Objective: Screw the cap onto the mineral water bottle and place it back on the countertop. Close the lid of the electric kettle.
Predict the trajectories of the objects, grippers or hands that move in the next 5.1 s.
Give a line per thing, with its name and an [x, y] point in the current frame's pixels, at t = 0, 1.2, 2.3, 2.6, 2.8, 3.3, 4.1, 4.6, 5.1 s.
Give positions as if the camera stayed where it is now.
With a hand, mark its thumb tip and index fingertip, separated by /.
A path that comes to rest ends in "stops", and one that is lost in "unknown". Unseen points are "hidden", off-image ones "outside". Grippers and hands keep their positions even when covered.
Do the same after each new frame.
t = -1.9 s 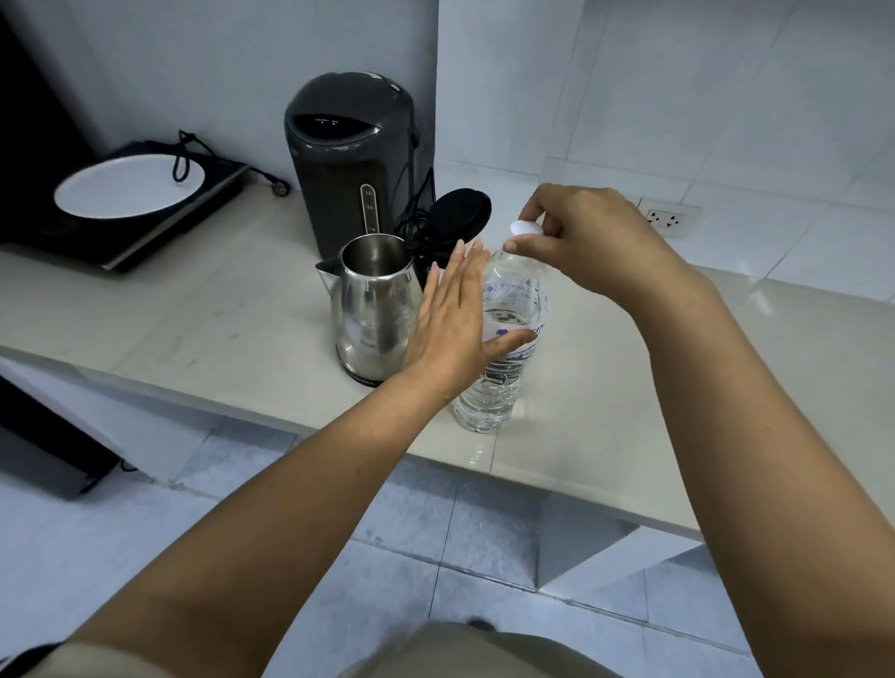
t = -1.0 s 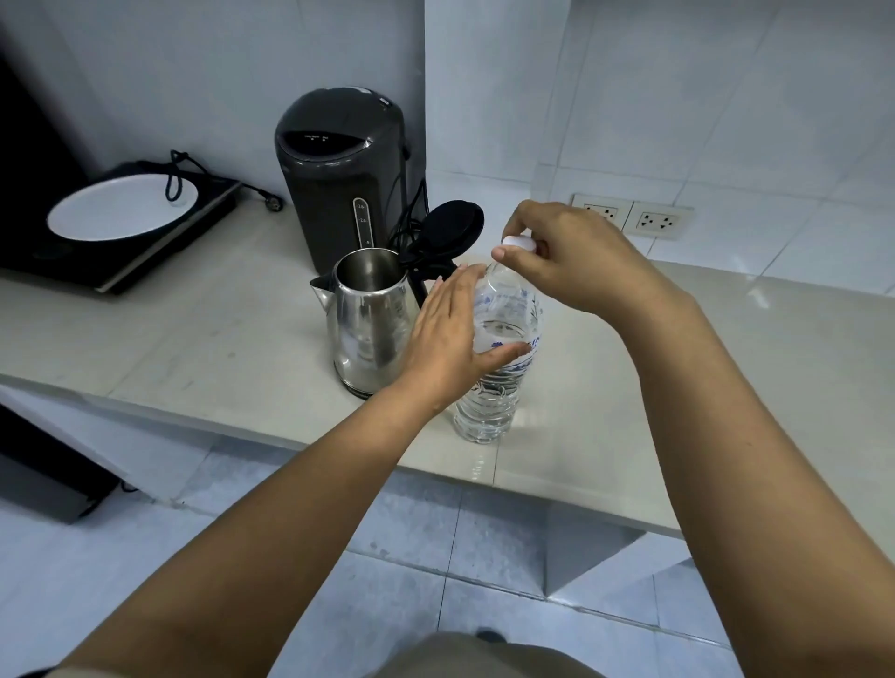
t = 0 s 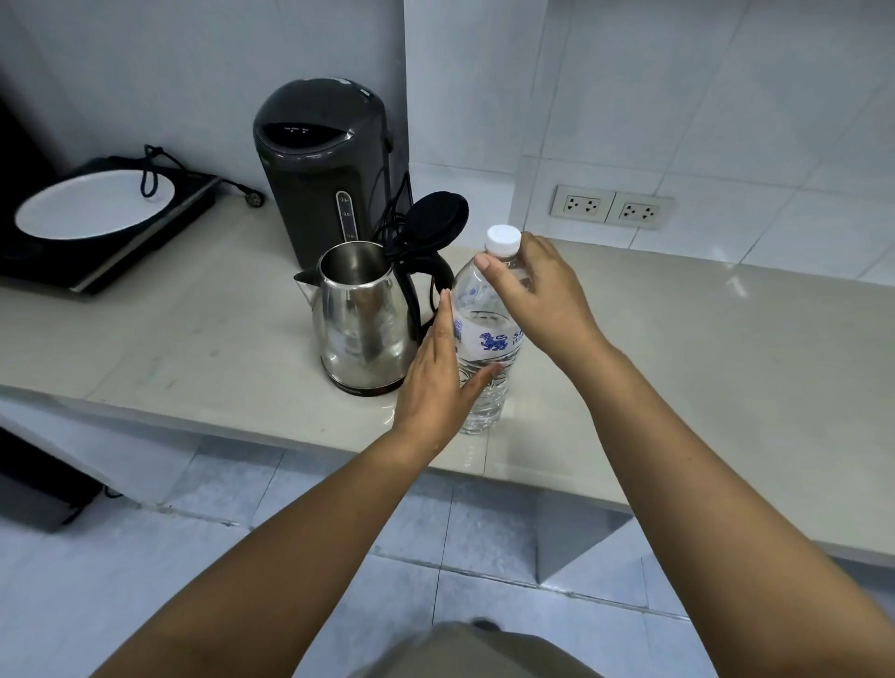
clear plastic water bottle: [487, 337] [646, 279] [671, 233] stops
white bottle cap: [503, 239] [702, 173] [720, 141] stops
left hand: [504, 358]/[440, 285] [650, 300]/[616, 241] [662, 244]/[643, 204] [639, 259]/[619, 221] [607, 288]/[587, 250] [469, 343]/[447, 295] [331, 299]/[293, 263] [336, 303]/[292, 261] [336, 304]/[293, 261]
right hand: [479, 258]/[490, 254] [682, 186]/[680, 186] [700, 162]/[712, 152] [696, 197]/[735, 183] [668, 245]/[701, 226] [519, 290]/[543, 269] [416, 200]/[427, 177] [333, 274]/[327, 237] [331, 280]/[324, 246]

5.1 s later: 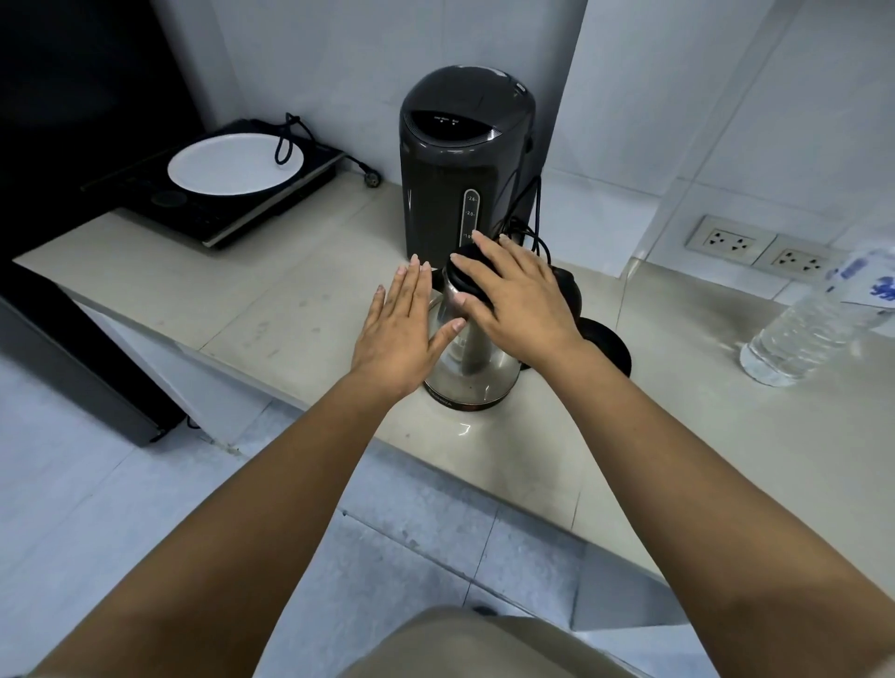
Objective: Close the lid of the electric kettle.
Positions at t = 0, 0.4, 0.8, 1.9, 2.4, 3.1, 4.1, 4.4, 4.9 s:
steel electric kettle with black lid: [473, 331] [475, 330] [479, 329] [533, 313] [623, 304] [634, 298] [624, 309] [621, 311] [630, 314]
left hand: [459, 317]/[422, 261] [459, 311]/[422, 262] [458, 309]/[421, 264] [518, 284]/[469, 227] [611, 273]/[574, 219] [633, 271]/[593, 226] [619, 285]/[581, 232] [648, 276]/[608, 218] [683, 285]/[655, 221]
right hand: [460, 291]/[458, 253] [501, 279]/[512, 238] [545, 295]/[568, 256] [631, 295]/[642, 289] [725, 290]/[737, 288] [722, 290]/[733, 287] [707, 314]/[725, 299] [706, 310]/[740, 284] [711, 305]/[741, 269]

